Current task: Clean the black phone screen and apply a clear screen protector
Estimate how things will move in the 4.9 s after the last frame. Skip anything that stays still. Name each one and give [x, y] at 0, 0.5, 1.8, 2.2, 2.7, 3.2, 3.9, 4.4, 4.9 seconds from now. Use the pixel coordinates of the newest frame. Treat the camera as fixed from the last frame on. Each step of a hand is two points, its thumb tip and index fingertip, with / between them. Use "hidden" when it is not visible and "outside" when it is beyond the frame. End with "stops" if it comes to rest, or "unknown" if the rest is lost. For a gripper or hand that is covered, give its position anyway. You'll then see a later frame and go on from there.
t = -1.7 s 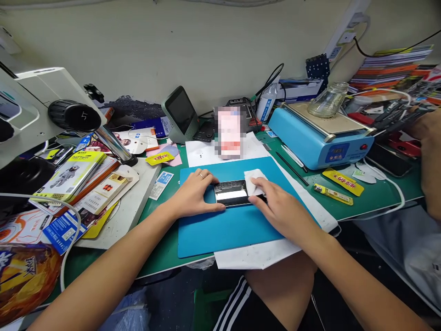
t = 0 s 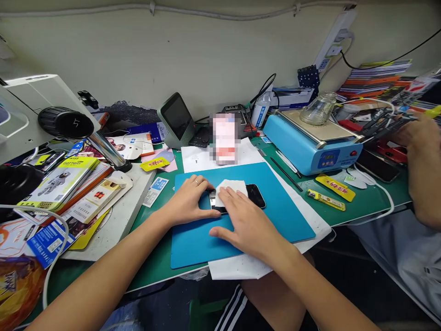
white cleaning cloth: [232, 190] [251, 200] [244, 200] [246, 201] [244, 203] [233, 196] [253, 193] [222, 191] [257, 193]
left hand: [221, 213]/[215, 193] [222, 215]/[215, 192] [221, 217]/[215, 192] [221, 223]/[215, 192] [212, 200]/[215, 192] [211, 198]/[216, 193] [214, 196]/[215, 192] [203, 187]/[209, 176] [216, 197]/[217, 179]
right hand: [209, 230]/[217, 191] [238, 232]/[236, 203] [231, 238]/[230, 204] [233, 242]/[232, 205] [232, 231]/[230, 206] [209, 230]/[219, 193] [231, 230]/[241, 192] [192, 241]/[207, 194] [239, 221]/[244, 191]

